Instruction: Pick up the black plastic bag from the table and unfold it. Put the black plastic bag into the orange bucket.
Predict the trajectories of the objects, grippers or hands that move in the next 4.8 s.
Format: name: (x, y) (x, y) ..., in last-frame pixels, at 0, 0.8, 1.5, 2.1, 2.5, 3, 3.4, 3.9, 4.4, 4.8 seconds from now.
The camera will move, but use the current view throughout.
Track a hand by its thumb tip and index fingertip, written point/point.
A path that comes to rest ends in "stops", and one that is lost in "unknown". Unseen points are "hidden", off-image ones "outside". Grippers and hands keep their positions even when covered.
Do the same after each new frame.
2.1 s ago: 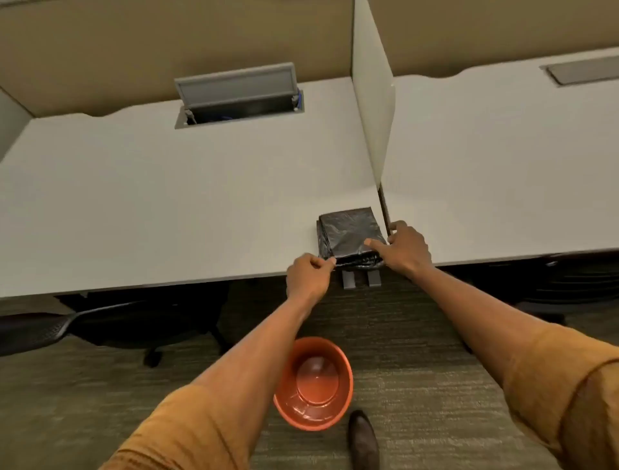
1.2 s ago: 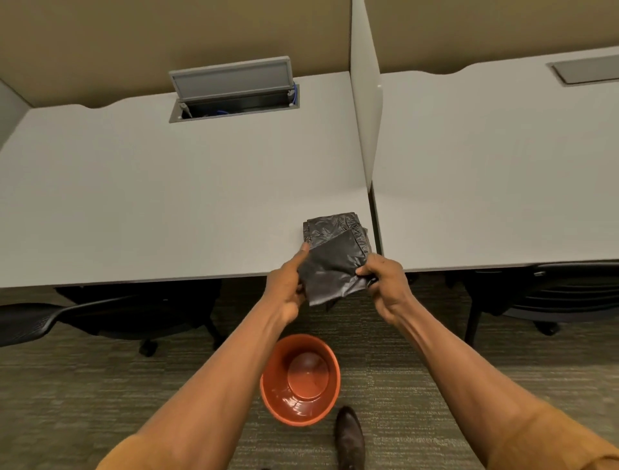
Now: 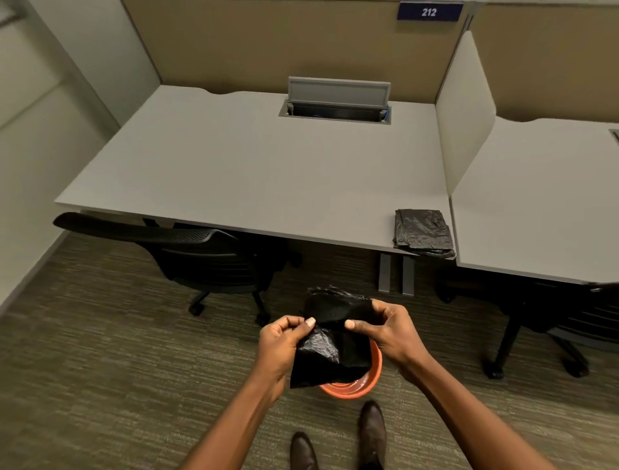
black plastic bag: (332, 339) (345, 341) (369, 343) (379, 369) (395, 366) (402, 355) (398, 356) (383, 361) (389, 361) (374, 332)
left hand: (315, 324)/(312, 328) (340, 328)/(340, 334) (341, 337)/(342, 343) (371, 328)/(363, 350) (359, 335)/(361, 373) (399, 361)/(343, 351) (379, 364)/(354, 338) (313, 351)/(321, 343) (321, 357)/(327, 360) (311, 336)/(320, 328)
right hand: (348, 325)/(346, 311) (351, 356)/(364, 349) (414, 349)/(411, 352) (396, 357)/(390, 350) (439, 334)/(433, 330) (404, 311)/(419, 325) (395, 329)/(398, 334) (430, 329)/(416, 319) (422, 328)/(430, 325) (425, 303)/(414, 288)

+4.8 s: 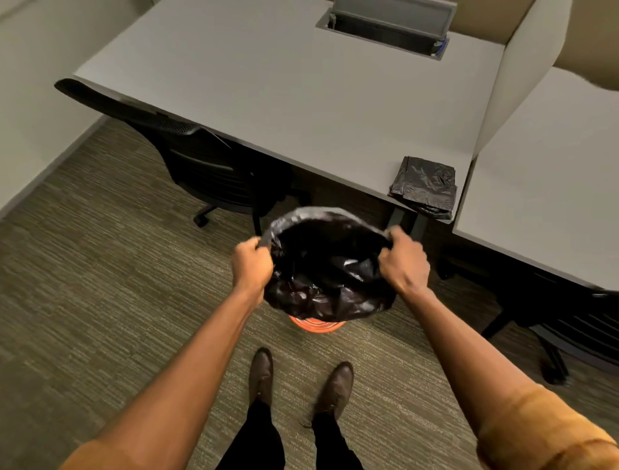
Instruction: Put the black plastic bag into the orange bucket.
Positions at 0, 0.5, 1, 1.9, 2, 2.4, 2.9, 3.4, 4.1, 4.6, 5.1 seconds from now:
black plastic bag: (327, 265) (327, 303) (317, 296) (316, 312) (317, 311) (317, 304) (316, 319) (320, 306) (318, 298) stops
left hand: (264, 252)/(276, 248) (264, 291)/(271, 282) (269, 278)/(276, 281) (267, 306)/(271, 306) (268, 305)/(272, 304) (268, 293)/(275, 298) (270, 302)/(275, 316) (278, 288)/(284, 294) (283, 266)/(283, 266) (292, 260)/(290, 262) (296, 264)/(293, 267)
right hand: (389, 251)/(384, 235) (389, 288)/(389, 289) (368, 283)/(373, 297) (351, 315)/(350, 316) (354, 314)/(354, 313) (361, 307)/(355, 314) (359, 324)/(354, 338) (363, 308)/(361, 309) (354, 279)/(354, 279) (349, 266)/(352, 270) (348, 272)/(349, 277)

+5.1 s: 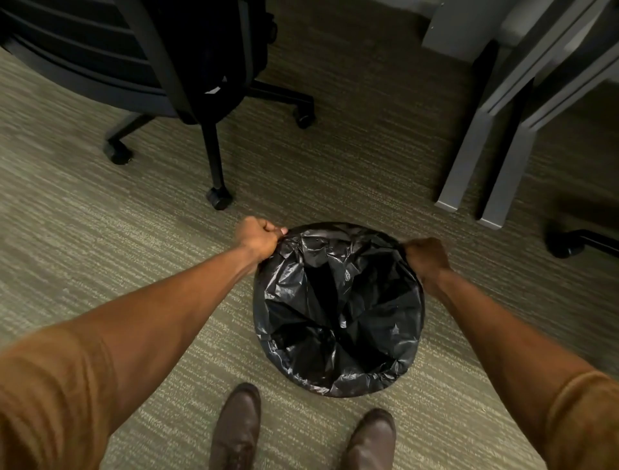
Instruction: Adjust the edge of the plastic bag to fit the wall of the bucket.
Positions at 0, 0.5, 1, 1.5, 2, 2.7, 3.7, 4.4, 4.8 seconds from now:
left hand: (286, 230)/(280, 238) (263, 231)/(254, 268) (271, 306)/(257, 284) (341, 365)/(318, 314) (332, 367)/(301, 315) (294, 277)/(298, 226) (310, 306)/(288, 292) (263, 328)/(257, 311) (294, 336)/(279, 352)
right hand: (396, 248)/(398, 258) (440, 260)/(433, 274) (399, 312)/(421, 296) (345, 332)/(327, 303) (363, 324)/(340, 284) (314, 364)/(339, 325) (370, 288)/(371, 284) (402, 358)/(420, 334) (372, 367)/(399, 367)

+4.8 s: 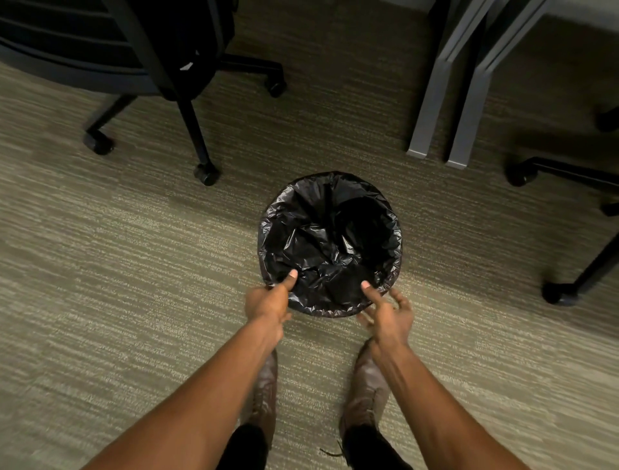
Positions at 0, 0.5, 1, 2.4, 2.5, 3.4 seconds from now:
black plastic bag: (330, 244) (330, 244) (329, 244) (369, 154) (379, 142) (412, 131)
orange bucket: (330, 244) (330, 244) (330, 244) (369, 155) (379, 144) (410, 136)
left hand: (296, 274)/(285, 290) (303, 301)/(305, 294) (282, 277)/(274, 299) (310, 176)/(301, 166) (318, 161)/(308, 155) (356, 131)/(354, 124)
right hand: (363, 288)/(386, 287) (345, 307)/(359, 293) (389, 260)/(408, 255) (414, 199)/(422, 182) (421, 191)/(431, 172) (438, 174)/(443, 163)

